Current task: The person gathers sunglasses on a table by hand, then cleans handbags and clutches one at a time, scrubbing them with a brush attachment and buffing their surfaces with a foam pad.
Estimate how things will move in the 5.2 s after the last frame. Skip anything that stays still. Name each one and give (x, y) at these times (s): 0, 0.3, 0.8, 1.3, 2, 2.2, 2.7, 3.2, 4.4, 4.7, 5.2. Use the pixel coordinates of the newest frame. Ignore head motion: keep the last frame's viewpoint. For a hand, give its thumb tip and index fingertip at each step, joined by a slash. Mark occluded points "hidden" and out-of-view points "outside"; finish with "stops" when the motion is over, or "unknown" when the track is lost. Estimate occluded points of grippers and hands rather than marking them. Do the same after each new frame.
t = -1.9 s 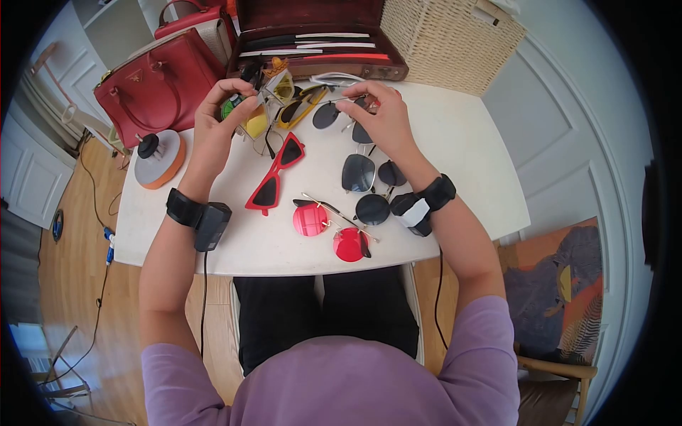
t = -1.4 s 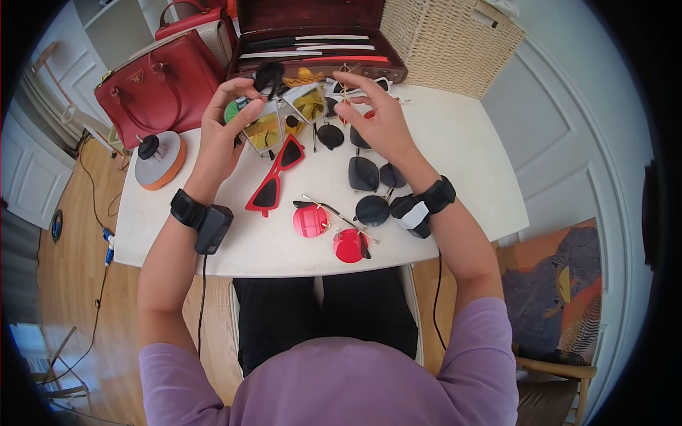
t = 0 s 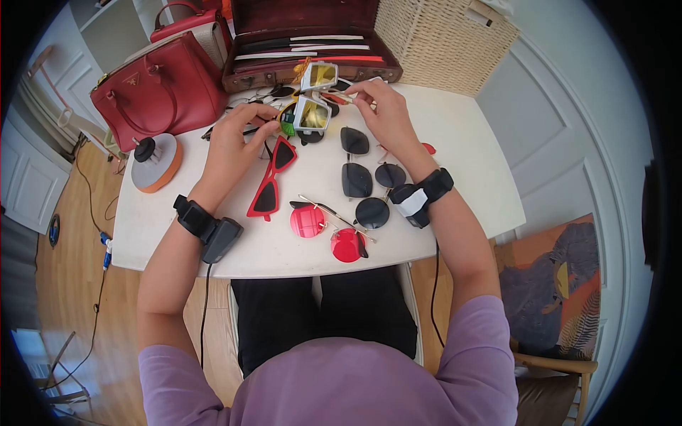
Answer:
red cat-eye sunglasses: (273, 176) (267, 189) stops
square dark sunglasses: (355, 160) (355, 160) (355, 161) (330, 121) (331, 120) (320, 135) (316, 114) (318, 110) (365, 133) stops
small round black sunglasses: (320, 122) (320, 122) (320, 122) hidden hidden hidden hidden hidden (308, 105) (303, 116) (314, 133)
yellow-lens white-rimmed sunglasses: (315, 95) (302, 114) (297, 113) (299, 113) (299, 113) (299, 113) (294, 112) (289, 107) (301, 119) stops
yellow-framed sunglasses: (296, 87) (290, 100) (297, 97) stops
green-lens sunglasses: (287, 126) (275, 137) (259, 123) (257, 123) (253, 124) (253, 124) (254, 114) (255, 105) hidden hidden hidden
black-framed sunglasses: (229, 131) (214, 132) stops
slim red-lens sunglasses: (341, 97) (343, 81) (362, 112) stops
left hand: (274, 129)/(273, 112) (291, 153)/(297, 119) (262, 133)/(275, 113) (298, 162)/(311, 152) (297, 170)/(301, 152) (297, 166)/(297, 148) (294, 163)/(296, 140) (290, 158)/(293, 123) (296, 146)/(289, 101) (290, 137)/(284, 114) (276, 138)/(295, 122)
right hand: (359, 102)/(350, 90) (355, 94)/(349, 84) (340, 158)/(334, 136) (359, 106)/(356, 86) (344, 106)/(339, 92) (325, 151)/(316, 133) (318, 167)/(305, 139) (315, 164)/(313, 129) (342, 97)/(318, 91) (334, 107)/(312, 107) (332, 103)/(316, 98)

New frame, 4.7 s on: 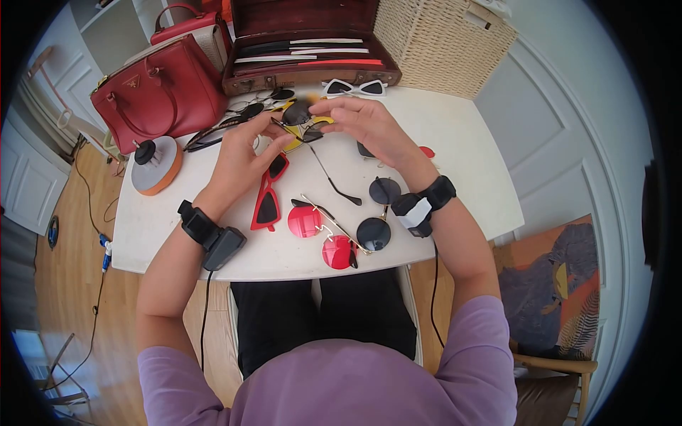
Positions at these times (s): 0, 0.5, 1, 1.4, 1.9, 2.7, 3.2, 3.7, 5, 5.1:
white cat-eye sunglasses: (355, 87) (355, 87) (355, 87) (355, 87) (355, 87) (355, 87) (355, 87) (355, 87) (374, 102) (373, 105)
round red-lens sunglasses: (322, 234) (322, 234) (322, 234) (322, 234) (325, 239) (320, 141) (313, 145) stops
square dark sunglasses: (363, 141) (363, 141) (363, 141) (360, 132) (367, 121) (339, 150) (345, 153) (347, 145) (299, 133) (300, 133)
small round black sunglasses: (304, 120) (314, 137) (328, 152) stops
small red oval sunglasses: (411, 152) (411, 152) (411, 152) (411, 152) (411, 152) (411, 152) (411, 152) (411, 152) (359, 134) (359, 134)
left hand: (289, 140)/(284, 118) (276, 141)/(295, 125) (290, 155)/(310, 141) (306, 204)/(313, 182) (305, 217)/(304, 207) (291, 133)/(291, 112) (272, 118)/(274, 85) (305, 178)/(316, 160) (274, 139)/(268, 120) (274, 140)/(269, 120)
right hand: (333, 111)/(312, 111) (332, 106)/(315, 102) (363, 99)/(364, 71) (364, 129)/(363, 107) (380, 82)/(375, 73) (330, 110)/(316, 100) (340, 103)/(328, 92) (377, 131)/(370, 112) (376, 108)/(376, 97) (377, 112)/(377, 104)

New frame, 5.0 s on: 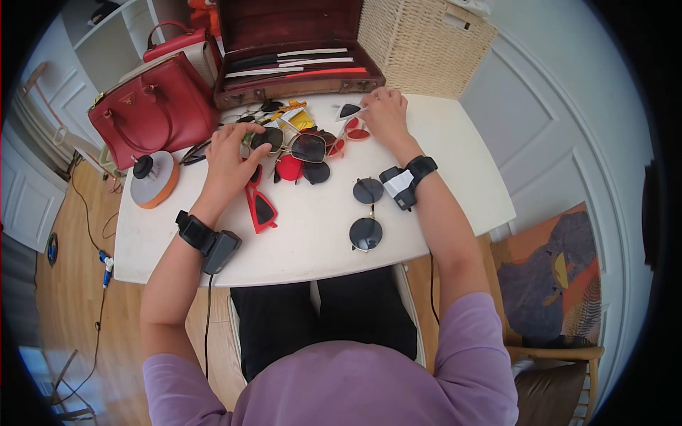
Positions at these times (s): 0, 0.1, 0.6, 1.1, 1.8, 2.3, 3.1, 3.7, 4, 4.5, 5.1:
white cat-eye sunglasses: (360, 109) (359, 112) (335, 119) (336, 111) (332, 110) (328, 112) (336, 109) stops
square dark sunglasses: (289, 143) (290, 142) (290, 142) (290, 143) (291, 144) (292, 144) (292, 146) (296, 155) (296, 153) (303, 131) (349, 123)
black-framed sunglasses: (200, 151) (200, 151) (200, 151) (200, 151) (200, 151) (200, 151) (200, 151) (222, 162) (230, 166) (232, 143) (227, 144)
small red oval sunglasses: (347, 141) (348, 141) (349, 148) (355, 158) stops
slim red-lens sunglasses: (346, 135) (346, 135) (345, 141) (347, 133) (327, 128) (334, 132) stops
left hand: (266, 150)/(259, 131) (266, 150)/(260, 132) (265, 150)/(259, 132) (266, 151)/(261, 134) (267, 152)/(261, 134) (268, 152)/(263, 135) (268, 151)/(262, 132) (241, 146)/(235, 128) (241, 142)/(237, 128) (234, 132)/(230, 119) (146, 165)/(134, 139)
right hand: (363, 114)/(362, 103) (364, 118)/(364, 111) (345, 112)/(350, 108) (344, 137)/(347, 131) (335, 120)/(330, 115) (336, 125)/(337, 112) (354, 214)/(319, 195) (320, 128)/(317, 111) (308, 177)/(301, 143) (318, 128)/(320, 117) (338, 105)/(336, 102)

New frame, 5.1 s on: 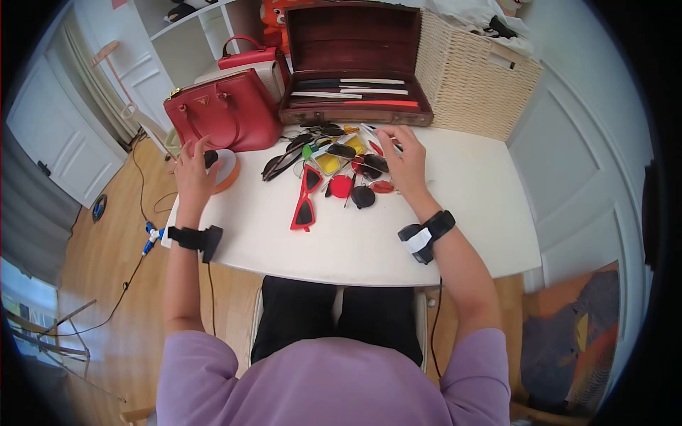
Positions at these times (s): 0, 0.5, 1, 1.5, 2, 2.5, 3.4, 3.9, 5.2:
red cat-eye sunglasses: (306, 196) (306, 196) (294, 176) (281, 172) (281, 172) (281, 172) hidden hidden hidden
white-bristled brush attachment: (209, 160) (311, 189) (335, 184) (332, 181) (325, 201) (374, 143) (466, 223) (480, 238) (241, 192)
large red leather handbag: (224, 114) (224, 114) (224, 114) (227, 115) (227, 115) (213, 90) (329, 220) (318, 220) (318, 223)
left hand: (212, 158)/(205, 135) (310, 210)/(311, 169) (291, 201)/(295, 192) (195, 98)/(201, 73) (210, 101)/(210, 79) (184, 69)/(176, 39) (285, 235)/(294, 217) (250, 133)/(266, 116) (252, 154)/(281, 157)
right hand: (381, 136)/(380, 133) (308, 209)/(306, 170) (340, 174)/(327, 172) (333, 185)/(327, 170) (328, 204)/(319, 192) (395, 132)/(374, 122) (479, 240)/(489, 213) (497, 259)/(506, 223) (233, 225)/(204, 198)

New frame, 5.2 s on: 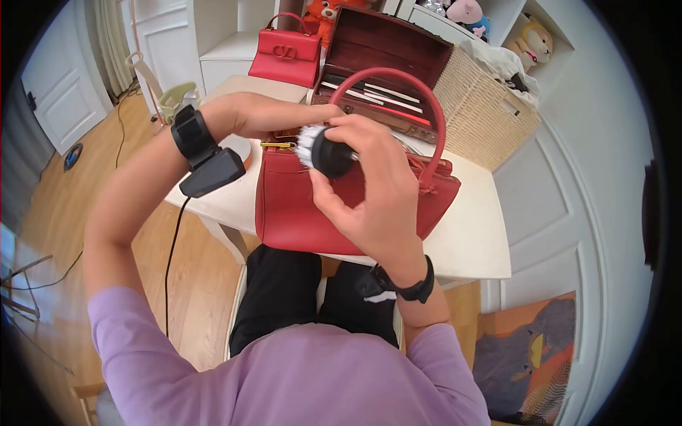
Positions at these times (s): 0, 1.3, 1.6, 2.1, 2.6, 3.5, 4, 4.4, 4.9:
white-bristled brush attachment: (325, 150) (444, 219) (409, 199) (503, 143) (445, 221) (342, 221) (388, 142) (479, 157) (386, 197)
large red leather handbag: (352, 202) (367, 198) (379, 203) (377, 203) (385, 204) (371, 181) (367, 179) (381, 208) (365, 250)
left hand: (339, 120)/(348, 133) (357, 134)/(359, 106) (358, 119)/(352, 109) (358, 117)/(360, 72) (365, 132)/(359, 96) (363, 126)/(356, 105) (362, 120)/(355, 113) (347, 186)/(358, 165) (319, 304)/(349, 292)
right hand: (316, 177)/(319, 140) (427, 232)/(451, 225) (392, 222)/(416, 210) (494, 144)/(518, 133) (446, 222)/(447, 212) (334, 236)/(345, 222) (380, 161)/(394, 147) (501, 162)/(507, 143) (385, 209)/(380, 186)

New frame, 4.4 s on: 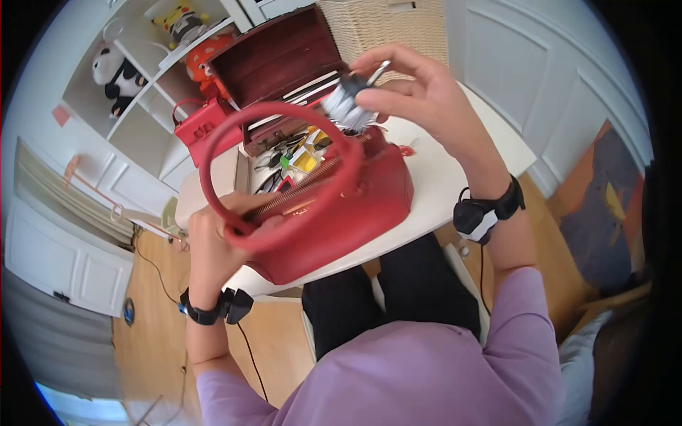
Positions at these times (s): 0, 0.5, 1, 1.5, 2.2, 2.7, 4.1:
white-bristled brush attachment: (352, 101) (315, 206) (226, 297) (273, 193) (368, 140) (425, 156) (319, 294)
large red leather handbag: (320, 218) (315, 273) (306, 295) (297, 274) (323, 257) (330, 217) (315, 177)
left hand: (274, 226)/(269, 202) (308, 337)/(321, 317) (317, 341)/(322, 327) (307, 344)/(315, 325) (309, 329)/(318, 311) (285, 278)/(281, 242) (274, 142)/(271, 148)
right hand: (373, 83)/(372, 55) (321, 219)/(306, 200) (234, 297)/(218, 281) (267, 195)/(265, 186) (372, 148)/(364, 126) (438, 157)/(433, 136) (334, 305)/(325, 303)

